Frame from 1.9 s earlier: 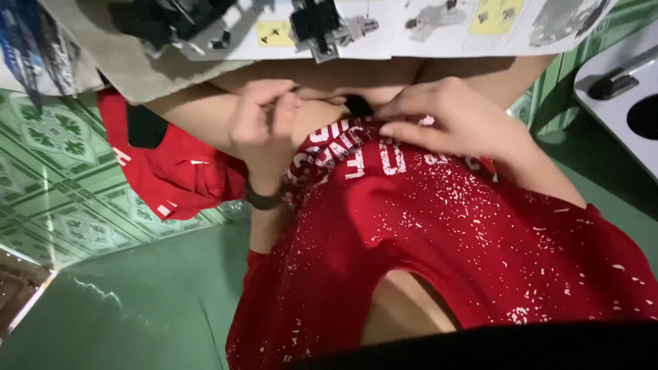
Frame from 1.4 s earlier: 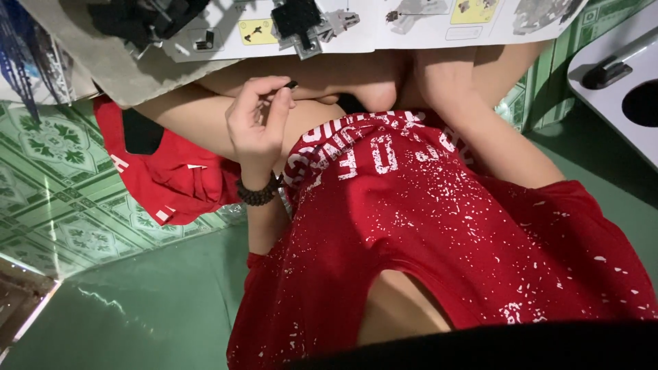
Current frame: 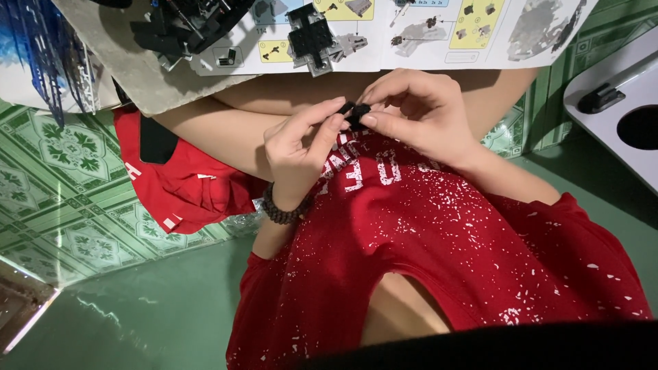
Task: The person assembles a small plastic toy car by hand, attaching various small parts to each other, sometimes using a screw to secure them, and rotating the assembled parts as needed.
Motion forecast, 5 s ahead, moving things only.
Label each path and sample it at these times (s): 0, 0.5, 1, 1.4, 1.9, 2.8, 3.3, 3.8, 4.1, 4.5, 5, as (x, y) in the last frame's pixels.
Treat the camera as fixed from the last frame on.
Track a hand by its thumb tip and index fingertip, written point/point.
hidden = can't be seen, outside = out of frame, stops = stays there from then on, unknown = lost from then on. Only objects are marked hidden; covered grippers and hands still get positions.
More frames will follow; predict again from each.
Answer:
small black connector block: (360, 115) (358, 114) (362, 114) (359, 114) (358, 113) (364, 111) (368, 124) (362, 143) (367, 139) (365, 126) (363, 122)
left hand: (339, 121)/(336, 100) (350, 129)/(350, 108) (365, 120)/(359, 103) (361, 119)/(357, 105) (355, 118)/(356, 107) (365, 130)/(358, 104) (359, 134)/(360, 123) (359, 147)/(362, 133) (356, 139)/(368, 126) (351, 129)/(361, 113) (366, 131)/(362, 107)
right hand: (369, 124)/(370, 104) (368, 121)/(366, 105) (367, 119)/(363, 101) (365, 120)/(362, 102) (363, 118)/(363, 101) (372, 119)/(367, 98) (375, 130)/(371, 116) (359, 152)/(361, 136) (375, 145)/(379, 109) (375, 135)/(378, 102) (363, 130)/(367, 104)

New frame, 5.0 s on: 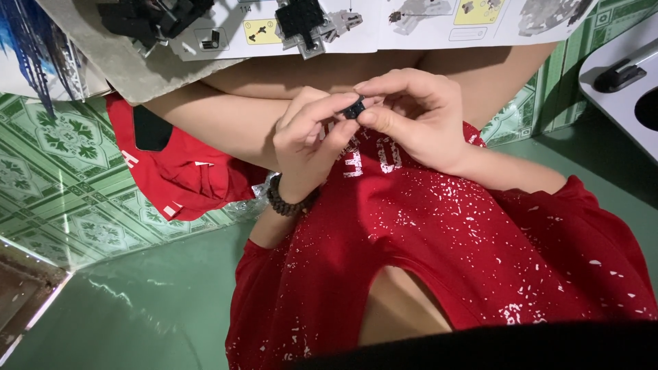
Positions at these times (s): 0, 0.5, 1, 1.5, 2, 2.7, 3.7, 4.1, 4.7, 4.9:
small black connector block: (354, 108) (357, 119) (355, 112) (354, 106) (357, 109) (356, 113) (360, 126) (357, 125) (361, 118) (361, 114)
left hand: (357, 118)/(352, 93) (348, 125)/(357, 107) (356, 127)/(350, 99) (338, 107)/(348, 89) (345, 113)/(351, 96) (357, 126)/(350, 104) (359, 125)/(354, 118) (362, 132)/(358, 107) (348, 127)/(351, 110) (350, 121)/(352, 106)
right hand: (355, 116)/(359, 88) (361, 131)/(363, 111) (367, 122)/(369, 91) (368, 119)/(374, 82) (372, 119)/(369, 88) (371, 122)/(364, 97) (370, 136)/(369, 113) (373, 132)/(367, 91) (378, 124)/(383, 105) (376, 121)/(379, 105)

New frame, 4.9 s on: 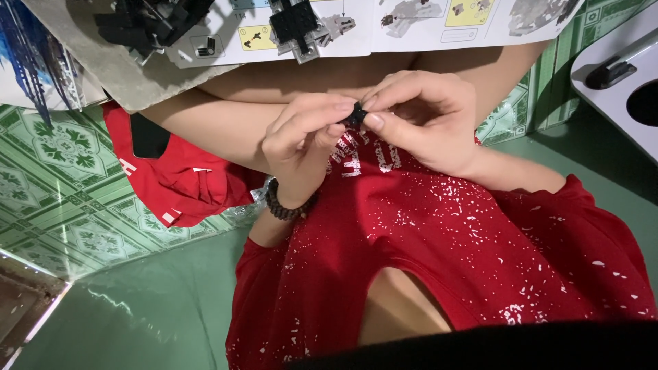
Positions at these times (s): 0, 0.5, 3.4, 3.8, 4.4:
small black connector block: (355, 116) (366, 107) hidden hidden hidden
left hand: (344, 123)/(345, 109) (355, 123)/(359, 114) (222, 214)/(215, 216) (270, 95)/(234, 42) (270, 17)/outside

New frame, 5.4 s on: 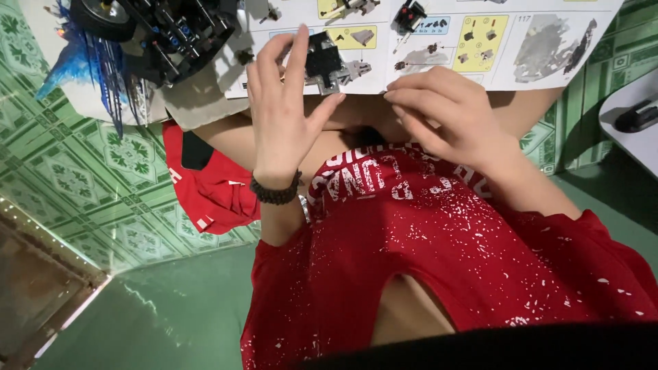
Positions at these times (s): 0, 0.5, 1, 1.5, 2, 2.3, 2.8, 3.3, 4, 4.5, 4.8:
grey wedge panel with black underside: (325, 62) (354, 116) (466, 55) (475, 49) (467, 54) (466, 56) (454, 66) (419, 85) (421, 79) (418, 81) (413, 85)
black and grey subassembly with white axle: (355, 5) (355, 5) (355, 5) (350, 15) (342, 26) (335, 35) (349, 98) (350, 101) (350, 89) (365, 96) (371, 95)
left hand: (341, 96)/(304, 32) (332, 155)/(381, 78) (372, 32)/outside (387, 31)/outside (379, 50)/outside (345, 58)/(332, 27) (346, 115)/(353, 76) (361, 126)/(339, 100) (353, 104)/(351, 57) (366, 103)/(361, 63) (371, 103)/(366, 65)
right hand: (400, 111)/(390, 97) (386, 133)/(375, 114) (494, 62)/(493, 47) (516, 44)/(511, 26) (497, 53)/(492, 35) (495, 55)/(490, 37) (476, 63)/(466, 52) (433, 88)/(427, 70) (433, 87)/(428, 51) (430, 90)/(428, 59) (422, 96)/(420, 68)

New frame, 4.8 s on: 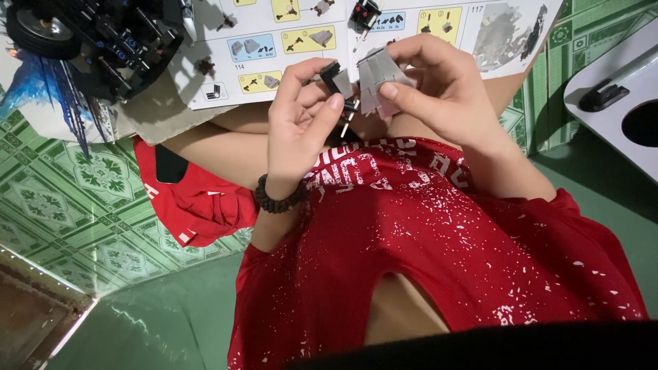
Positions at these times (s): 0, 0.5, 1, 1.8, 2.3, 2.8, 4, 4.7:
grey wedge panel with black underside: (381, 80) (393, 70) (397, 61) (391, 66) (392, 69) (394, 72) (383, 90) (384, 88)
black and grey subassembly with white axle: (341, 92) (346, 96) (361, 107) (353, 94) (356, 103) (364, 109) (352, 108) (347, 113)
left hand: (338, 102)/(328, 64) (343, 104)/(335, 65) (356, 119)/(354, 78) (351, 108)/(336, 60) (355, 114)/(339, 70) (359, 120)/(352, 75) (347, 122)/(356, 86) (339, 117)/(353, 83)
right hand: (387, 92)/(382, 63) (396, 81)/(397, 51) (403, 70)/(421, 50) (392, 76)/(414, 13) (394, 79)/(421, 35) (401, 73)/(428, 39) (387, 99)/(386, 63) (389, 96)/(389, 65)

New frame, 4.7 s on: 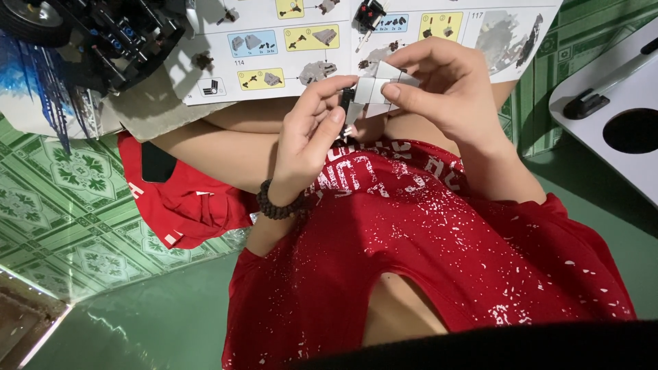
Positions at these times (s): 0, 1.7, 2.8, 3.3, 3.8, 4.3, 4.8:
grey wedge panel with black underside: (380, 88) (417, 24) (417, 24) (417, 24) (417, 24) (408, 54) (387, 79)
black and grey subassembly with white axle: (347, 111) (325, 101) (369, 80) (328, 11) (313, 13) stops
black hinge block with red dot: (368, 15) (368, 15) (368, 15) (395, 18) (426, 22) (465, 26) (445, 86)
left hand: (340, 115)/(354, 80) (316, 101)/(321, 62) (366, 93)/(373, 50) (337, 21)/outside (438, 45)/(401, 7) (406, 71)/(411, 56) (396, 105)/(394, 103)
right hand: (390, 95)/(391, 64) (430, 75)/(437, 74) (453, 54)/(438, 45) unknown

